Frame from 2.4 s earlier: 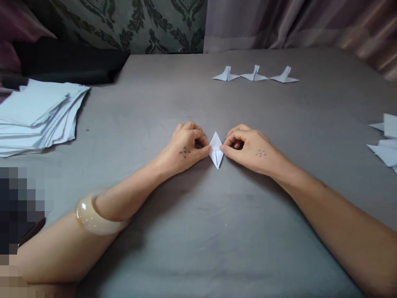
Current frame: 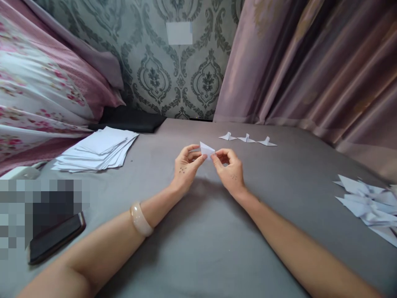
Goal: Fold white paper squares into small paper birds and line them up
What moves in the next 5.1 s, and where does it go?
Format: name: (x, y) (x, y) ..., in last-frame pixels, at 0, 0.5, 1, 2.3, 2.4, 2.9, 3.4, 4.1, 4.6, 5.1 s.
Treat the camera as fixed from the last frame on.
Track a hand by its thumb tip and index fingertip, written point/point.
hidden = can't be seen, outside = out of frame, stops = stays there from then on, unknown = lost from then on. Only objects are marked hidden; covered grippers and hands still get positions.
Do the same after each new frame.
partly folded white paper bird: (207, 150) (209, 152) (214, 157) (211, 162) (210, 161) (210, 161) (210, 163) (208, 164) (209, 159) (208, 159)
left hand: (207, 156)/(199, 149) (209, 158)/(204, 152) (209, 155)/(209, 154) (213, 162)/(206, 159) (212, 161)/(206, 155) (213, 162)/(210, 160) (213, 162)/(207, 163) (209, 162)/(207, 166) (209, 157)/(206, 160) (211, 160)/(210, 157)
right hand: (212, 156)/(216, 155) (210, 161)/(213, 160) (218, 157)/(216, 159) (213, 163)/(210, 161) (214, 165)/(209, 161) (211, 162)/(210, 162) (212, 162)/(210, 162) (211, 163)/(211, 166) (210, 165)/(210, 166) (209, 166)/(208, 168)

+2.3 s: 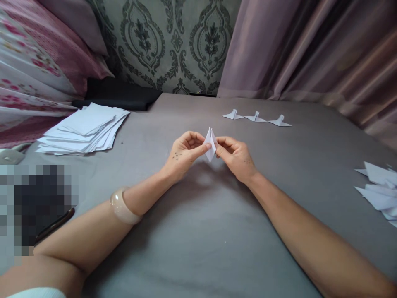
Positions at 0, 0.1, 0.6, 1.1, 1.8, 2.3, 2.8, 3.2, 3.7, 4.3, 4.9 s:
left hand: (212, 145)/(205, 142) (212, 144)/(205, 137) (213, 146)/(210, 143) (213, 145)/(206, 146) (209, 145)/(206, 149) (208, 140)/(205, 143) (210, 143)/(209, 140) (211, 142)/(209, 142) (214, 146)/(212, 147) (216, 149)/(213, 153) (215, 146)/(209, 144)
right hand: (213, 146)/(210, 144) (214, 149)/(209, 144) (211, 146)/(209, 145) (211, 146)/(209, 145) (210, 147)/(211, 149) (209, 149)/(210, 150) (208, 150)/(207, 152) (208, 151)/(208, 155) (209, 144)/(212, 143) (211, 144)/(212, 146) (214, 140)/(216, 142)

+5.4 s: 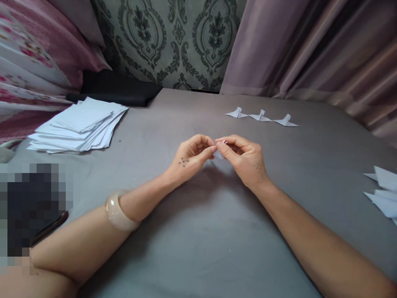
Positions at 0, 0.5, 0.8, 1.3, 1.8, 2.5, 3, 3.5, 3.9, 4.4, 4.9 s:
partly folded white paper bird: (219, 150) (217, 148) (220, 148) (218, 151) (216, 152) (219, 154) (220, 162) (218, 163) (213, 159) (216, 164) (213, 164)
left hand: (222, 149)/(216, 149) (220, 146)/(214, 148) (220, 148)/(216, 147) (223, 151)/(216, 152) (223, 150)/(214, 152) (221, 149)/(220, 152) (224, 150)/(224, 155) (223, 152)/(220, 157) (216, 150)/(214, 153) (210, 159)/(215, 160) (202, 163)/(212, 163)
right hand: (218, 144)/(217, 144) (219, 144)/(218, 141) (221, 144)/(218, 144) (219, 147)/(220, 146) (218, 146)/(218, 146) (226, 139)/(223, 133) (221, 140)/(222, 148) (217, 142)/(221, 150) (213, 154)/(218, 155) (221, 162)/(218, 161) (224, 171)/(218, 164)

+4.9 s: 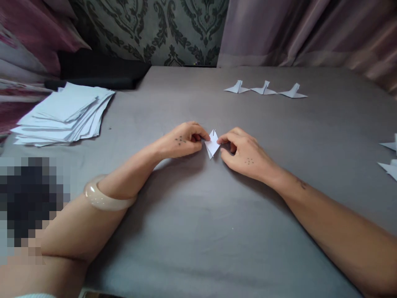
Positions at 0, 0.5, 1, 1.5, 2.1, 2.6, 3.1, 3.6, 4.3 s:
partly folded white paper bird: (213, 145) (212, 143) (213, 143) (212, 143) (214, 143) (214, 144) (213, 143) (217, 151) (227, 130)
left hand: (200, 144)/(211, 144) (208, 139)/(206, 144) (208, 139)/(204, 143) (207, 140)/(204, 143) (204, 153)/(207, 156) (195, 148)/(206, 152) (209, 139)/(207, 140) (213, 146)/(211, 144) (219, 135)/(212, 120)
right hand: (225, 151)/(218, 145) (221, 143)/(220, 146) (221, 141)/(221, 145) (220, 142)/(223, 147) (223, 148)/(215, 149) (230, 151)/(219, 151) (227, 148)/(218, 148) (226, 148)/(221, 134) (222, 132)/(223, 136)

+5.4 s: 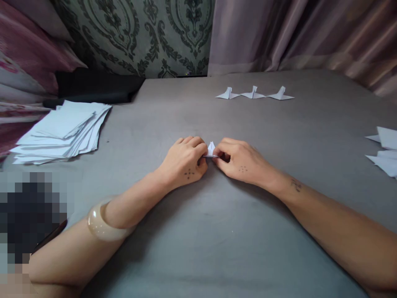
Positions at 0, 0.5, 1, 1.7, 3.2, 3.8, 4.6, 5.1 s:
left hand: (202, 158)/(205, 158) (206, 154)/(205, 157) (207, 151)/(204, 157) (207, 153)/(204, 157) (205, 154)/(208, 156) (199, 173)/(203, 174) (196, 153)/(208, 155) (199, 154)/(210, 157)
right hand: (219, 157)/(216, 161) (217, 151)/(219, 157) (215, 153)/(218, 156) (216, 153)/(221, 158) (217, 153)/(221, 154) (226, 164)/(213, 158) (221, 158)/(221, 155) (224, 158)/(221, 159)

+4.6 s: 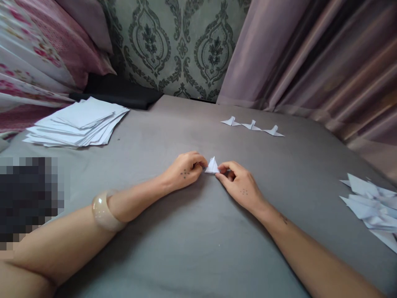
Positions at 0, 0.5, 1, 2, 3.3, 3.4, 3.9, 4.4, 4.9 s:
left hand: (197, 165)/(207, 169) (200, 166)/(208, 171) (200, 167)/(212, 172) (206, 165)/(206, 169) (198, 158)/(201, 156) (198, 156)/(201, 155) (206, 168)/(209, 165) (207, 168)/(207, 170) (211, 167)/(208, 171)
right hand: (218, 174)/(218, 171) (220, 174)/(218, 174) (218, 171)/(217, 171) (215, 170)/(214, 172) (217, 174)/(216, 172) (217, 173)/(216, 173) (217, 171)/(213, 168) (222, 168)/(220, 162) (220, 170)/(216, 168)

